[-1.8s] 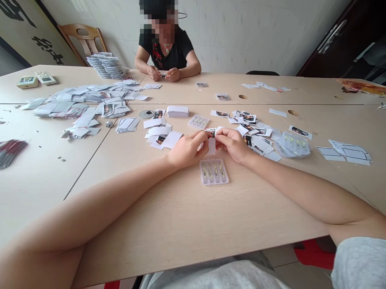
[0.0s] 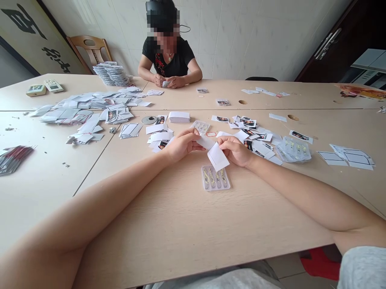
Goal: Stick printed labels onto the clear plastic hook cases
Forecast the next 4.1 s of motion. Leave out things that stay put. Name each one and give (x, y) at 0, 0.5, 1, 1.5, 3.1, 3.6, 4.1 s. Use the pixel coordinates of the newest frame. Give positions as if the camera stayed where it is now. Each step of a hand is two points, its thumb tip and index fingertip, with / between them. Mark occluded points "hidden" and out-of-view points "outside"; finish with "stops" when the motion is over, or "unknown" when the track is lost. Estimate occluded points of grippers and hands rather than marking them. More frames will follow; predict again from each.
black printed label: (205, 142) (204, 140) (201, 137) (200, 134) (200, 136) (210, 143) (213, 139)
white backing paper: (218, 157) (218, 156) (216, 153) (214, 152) hidden (266, 129) (266, 129)
left hand: (201, 137)/(198, 138) (198, 134)/(197, 134) (195, 132)/(197, 131) (194, 131)/(197, 131) (199, 137)/(196, 139) (212, 150)/(209, 151) (206, 137)/(198, 146)

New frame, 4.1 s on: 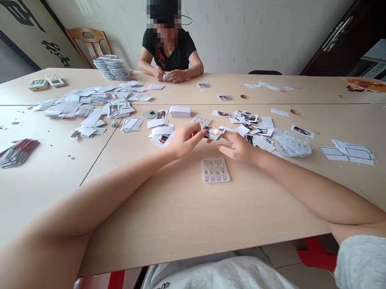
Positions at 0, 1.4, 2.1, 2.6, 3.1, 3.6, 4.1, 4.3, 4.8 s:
clear plastic hook case: (215, 170) (215, 168) (215, 161) (216, 163) (217, 162) stops
black printed label: (213, 133) (227, 157) (222, 158) (220, 156) stops
left hand: (206, 131)/(198, 140) (214, 176)/(211, 159) (212, 171)/(206, 152) (213, 156)/(208, 157) (213, 154)/(205, 160) (212, 156)/(204, 163) stops
right hand: (220, 147)/(209, 143) (231, 153)/(228, 159) (225, 155)/(227, 164) (225, 157)/(229, 168) (225, 157)/(228, 167) (225, 157)/(231, 170) stops

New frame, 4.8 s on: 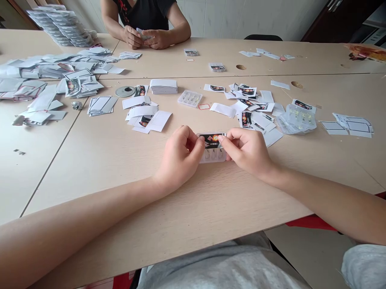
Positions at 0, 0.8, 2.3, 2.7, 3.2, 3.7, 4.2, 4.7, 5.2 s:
clear plastic hook case: (212, 149) (214, 150) (214, 149) (215, 153) (222, 142) (189, 64) stops
black printed label: (212, 140) (213, 141) (213, 139) (215, 142) (218, 132) (191, 62) stops
clear plastic hook case: (190, 99) (190, 99) (190, 99) (190, 99) (190, 99) (190, 99) (190, 99) (194, 122) (208, 156)
black printed label: (216, 88) (216, 88) (216, 88) (216, 88) (216, 88) (216, 88) (216, 88) (216, 88) (207, 83)
left hand: (202, 141)/(194, 148) (202, 141)/(196, 148) (212, 144)/(209, 153) (210, 149)/(209, 158) (203, 128)/(211, 152) (210, 143)/(216, 151) (212, 177)/(213, 177) (196, 145)/(198, 135) (202, 151)/(203, 153)
right hand: (219, 139)/(230, 152) (219, 138)/(236, 152) (219, 141)/(211, 150) (222, 148)/(212, 158) (227, 120)/(228, 133) (194, 83)/(191, 84) (214, 107)/(209, 92) (220, 78)/(218, 83) (209, 86)/(208, 87)

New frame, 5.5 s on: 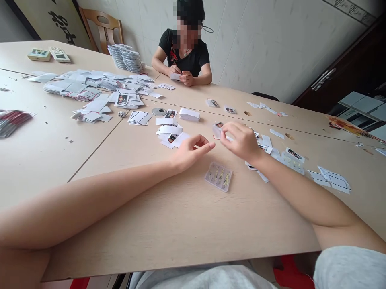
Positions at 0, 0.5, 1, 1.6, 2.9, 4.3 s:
black printed label: (220, 128) (218, 155) (220, 153) (223, 150) (228, 143) (219, 141)
white backing paper: (218, 131) (214, 156) (213, 153) (211, 152) (210, 148) (205, 125)
left hand: (215, 145)/(208, 150) (217, 157)/(214, 160) (217, 154)/(213, 158) (212, 151)/(207, 156) (209, 148)/(203, 152) (218, 148)/(215, 156)
right hand: (224, 134)/(222, 135) (222, 162)/(218, 156) (222, 154)/(224, 162) (226, 148)/(230, 163) (233, 137)/(222, 138) (212, 165)/(210, 145)

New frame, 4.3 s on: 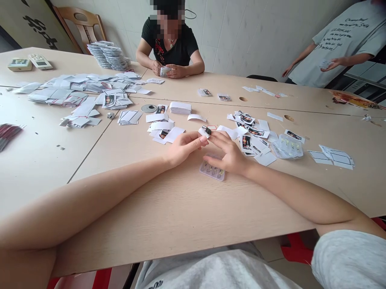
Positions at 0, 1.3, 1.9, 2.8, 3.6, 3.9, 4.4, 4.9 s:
clear plastic hook case: (212, 169) (212, 157) (217, 156) (218, 152) (220, 155) stops
black printed label: (206, 132) (232, 151) (223, 151) (222, 146) (223, 148) stops
left hand: (207, 139)/(207, 147) (213, 164)/(204, 149) (220, 163)/(204, 156) (210, 145)/(203, 149) (212, 147)/(204, 152) stops
right hand: (205, 157)/(200, 137) (230, 145)/(227, 148) (221, 152)/(225, 157) (223, 148)/(226, 153) (222, 148)/(228, 154) (222, 150)/(229, 156) stops

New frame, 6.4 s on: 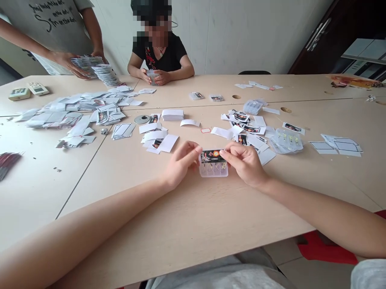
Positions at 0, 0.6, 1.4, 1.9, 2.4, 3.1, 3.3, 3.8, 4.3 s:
clear plastic hook case: (213, 164) (211, 164) (199, 113) (164, 90) (164, 90) hidden hidden hidden hidden
black printed label: (212, 156) (211, 155) (201, 109) (163, 89) (163, 89) hidden hidden hidden hidden
clear plastic hook case: hidden hidden hidden (248, 105) (246, 105) (210, 155) (206, 163) stops
black printed label: hidden hidden hidden hidden hidden hidden hidden (255, 125) (214, 132)
left hand: (204, 149)/(202, 152) (201, 149)/(205, 162) (195, 145)/(201, 146) (202, 152)/(203, 154) (204, 158)/(205, 158) (199, 153)/(196, 144) (200, 161)/(204, 153) (201, 164)/(206, 157) (204, 168)/(207, 158)
right hand: (221, 153)/(239, 165) (219, 150)/(222, 157) (207, 107)/(205, 116) (245, 107)/(246, 99) (243, 110)/(245, 102) (209, 173)/(199, 148) (224, 144)/(218, 131) (251, 134)/(253, 126) (225, 140)/(219, 120)

